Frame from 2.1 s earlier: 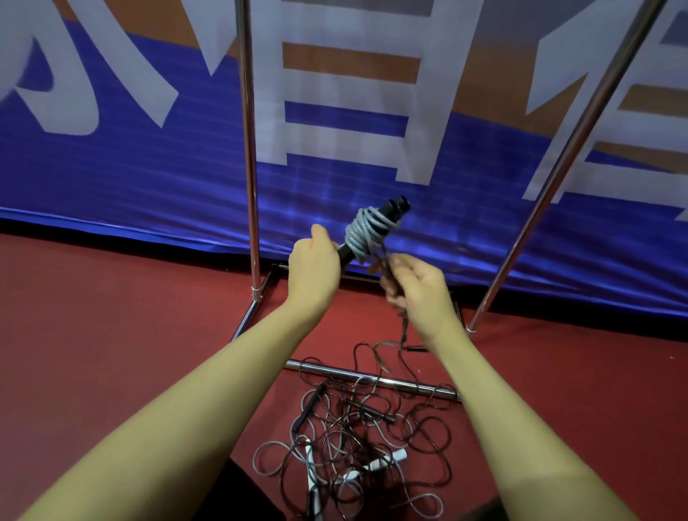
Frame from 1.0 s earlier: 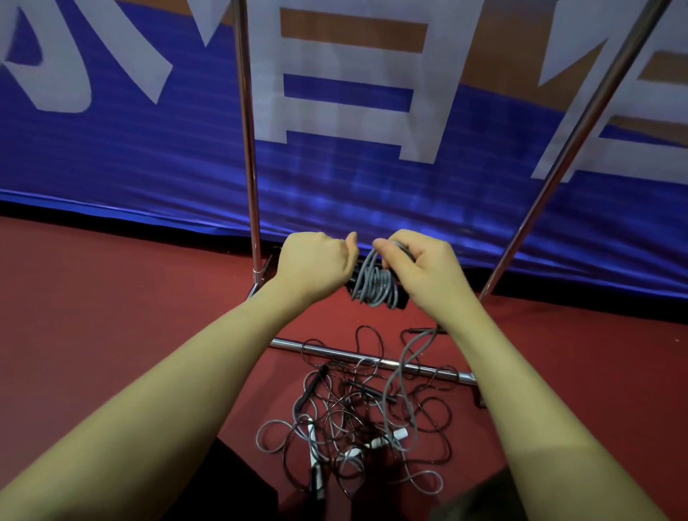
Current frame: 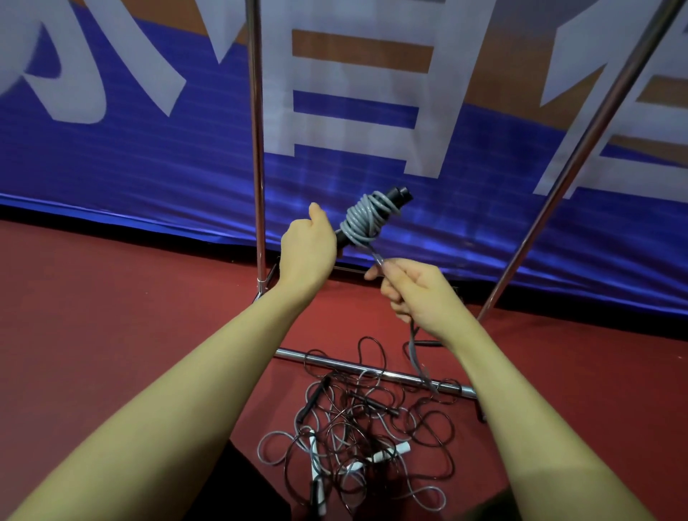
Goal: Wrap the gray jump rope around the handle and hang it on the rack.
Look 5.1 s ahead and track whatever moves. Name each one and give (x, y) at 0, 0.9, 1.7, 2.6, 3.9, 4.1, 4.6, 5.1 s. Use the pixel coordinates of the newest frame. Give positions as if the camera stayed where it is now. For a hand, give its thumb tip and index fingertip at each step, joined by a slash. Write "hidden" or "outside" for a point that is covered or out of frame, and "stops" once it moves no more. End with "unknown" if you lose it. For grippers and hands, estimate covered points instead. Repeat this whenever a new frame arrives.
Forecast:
gray jump rope with black handles: (367, 219) (369, 275) (381, 321) (364, 239) (391, 289) (386, 234) (354, 236) (355, 278)
left hand: (310, 204)/(322, 242) (335, 235)/(321, 269) (379, 256)/(347, 279) (313, 214)/(317, 248) (371, 217)/(369, 249) (333, 204)/(362, 245) (299, 216)/(307, 245) (340, 231)/(323, 229)
right hand: (381, 262)/(366, 279) (363, 294)/(365, 306) (385, 285)/(400, 285) (342, 287)/(340, 305) (397, 265)/(399, 269) (390, 262)/(388, 273) (343, 295)/(338, 300) (356, 288)/(358, 292)

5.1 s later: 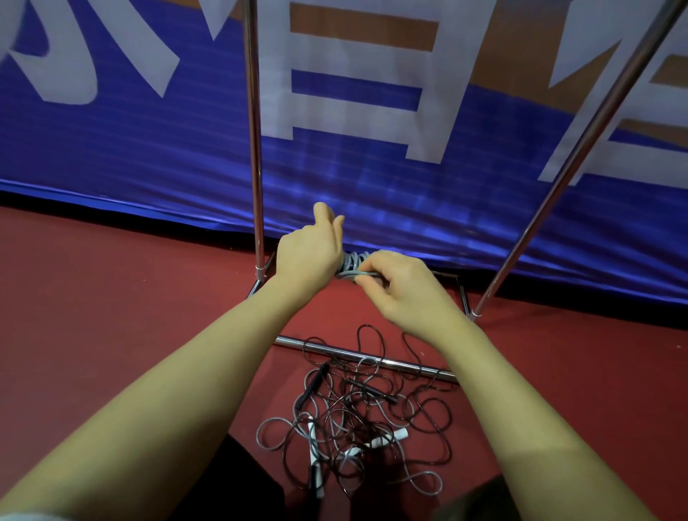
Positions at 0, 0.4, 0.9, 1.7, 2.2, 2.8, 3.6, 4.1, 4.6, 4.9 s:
gray jump rope with black handles: (354, 265) (376, 285) (368, 285) (391, 237) (392, 228) (371, 234) (389, 229) (395, 224) (398, 232) (396, 236)
left hand: (339, 216)/(321, 215) (368, 224)/(350, 221) (359, 216)/(346, 222) (392, 236)/(381, 227) (378, 221)/(387, 209) (381, 198)/(364, 243) (389, 234)/(374, 225) (391, 225)/(378, 214) (399, 203)/(411, 239) (395, 213)/(388, 240)
right hand: (354, 275)/(356, 279) (369, 266)/(383, 267) (359, 271)/(356, 252) (401, 228)/(404, 220) (398, 225)/(410, 223) (404, 221)/(415, 232) (421, 220)/(438, 235) (420, 222)/(437, 236) (423, 217)/(445, 227) (418, 223)/(440, 233)

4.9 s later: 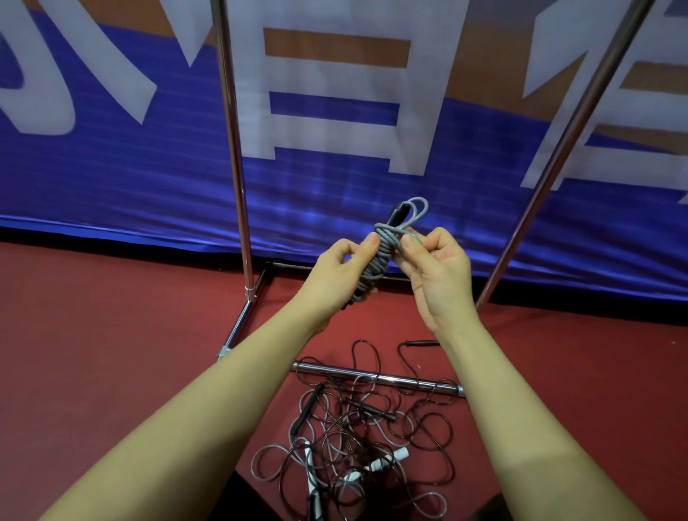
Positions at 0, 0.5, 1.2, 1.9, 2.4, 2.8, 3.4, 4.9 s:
gray jump rope with black handles: (380, 256) (374, 260) (375, 263) (376, 270) (375, 277) (375, 286) (377, 269) (376, 278)
left hand: (376, 233)/(372, 260) (370, 214)/(384, 270) (386, 230)/(381, 264) (390, 237)/(382, 267) (392, 246)/(384, 274) (399, 251)/(402, 274) (402, 243)/(376, 266) (408, 258)/(379, 268)
right hand: (400, 241)/(422, 251) (392, 239)/(418, 250) (402, 232)/(417, 231) (411, 232)/(418, 227) (410, 232)/(415, 234) (411, 233)/(415, 227) (407, 244)/(414, 232) (416, 240)/(428, 239)

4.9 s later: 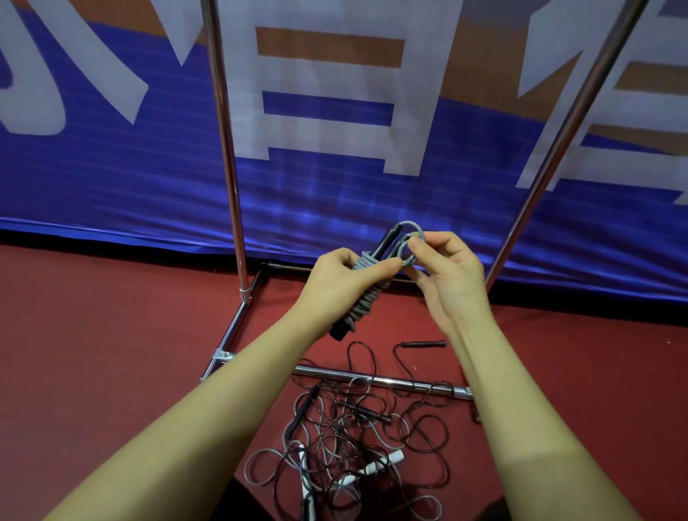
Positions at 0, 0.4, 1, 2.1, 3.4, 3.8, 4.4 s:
gray jump rope with black handles: (368, 281) (373, 295) (377, 296) (371, 297) (380, 291) (376, 283) (378, 275)
left hand: (399, 261)/(371, 271) (402, 266)/(393, 271) (400, 251)/(404, 274) (412, 258)/(381, 281) (403, 240)/(380, 269) (410, 284)/(383, 269) (401, 280)/(382, 285)
right hand: (407, 243)/(420, 241) (407, 242)/(413, 235) (398, 252)/(406, 243) (406, 259)/(414, 251) (418, 242)/(406, 237) (403, 242)/(418, 252) (440, 223)/(444, 232)

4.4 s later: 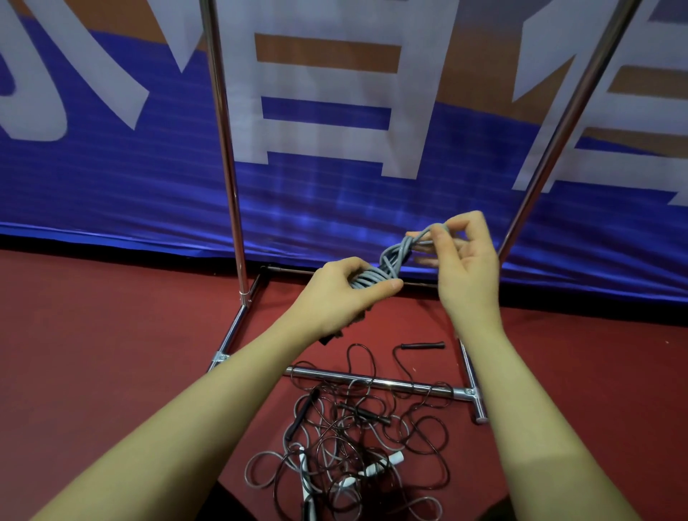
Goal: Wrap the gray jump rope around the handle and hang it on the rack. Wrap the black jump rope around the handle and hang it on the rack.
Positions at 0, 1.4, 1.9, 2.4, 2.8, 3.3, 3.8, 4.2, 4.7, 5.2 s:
gray jump rope with black handles: (375, 276) (367, 220) outside outside outside outside outside outside hidden hidden
left hand: (398, 281)/(379, 286) (381, 237)/(352, 211) outside outside outside outside outside (366, 79)/(362, 57) (344, 309)/(339, 306) (326, 389)/(333, 374)
right hand: (435, 225)/(440, 234) (492, 140)/(486, 155) outside outside outside outside outside (446, 106)/(438, 90) (389, 320)/(382, 316) (336, 408)/(342, 393)

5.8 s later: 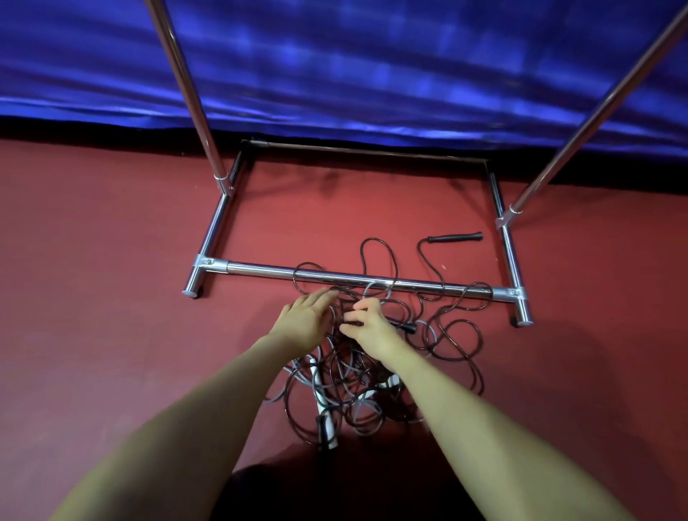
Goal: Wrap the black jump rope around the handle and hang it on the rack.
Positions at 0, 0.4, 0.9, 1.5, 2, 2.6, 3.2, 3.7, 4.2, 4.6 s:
black jump rope: (371, 349) (353, 328) (371, 286) (403, 279) (465, 222) hidden hidden hidden (562, 252) hidden
left hand: (329, 311)/(337, 288) (334, 294)/(331, 299) (356, 178)/(361, 189) outside/(348, 2) outside/(403, 34) (435, 53)/(455, 39) outside (500, 146)/(502, 150) (489, 102)/(510, 118) outside
right hand: (335, 325)/(346, 318) (361, 296)/(356, 294) (408, 186)/(403, 197) (401, 174)/(378, 177) (496, 41)/(496, 9) (564, 5)/(521, 10) (437, 98)/(428, 80) outside outside (412, 158)/(385, 135)

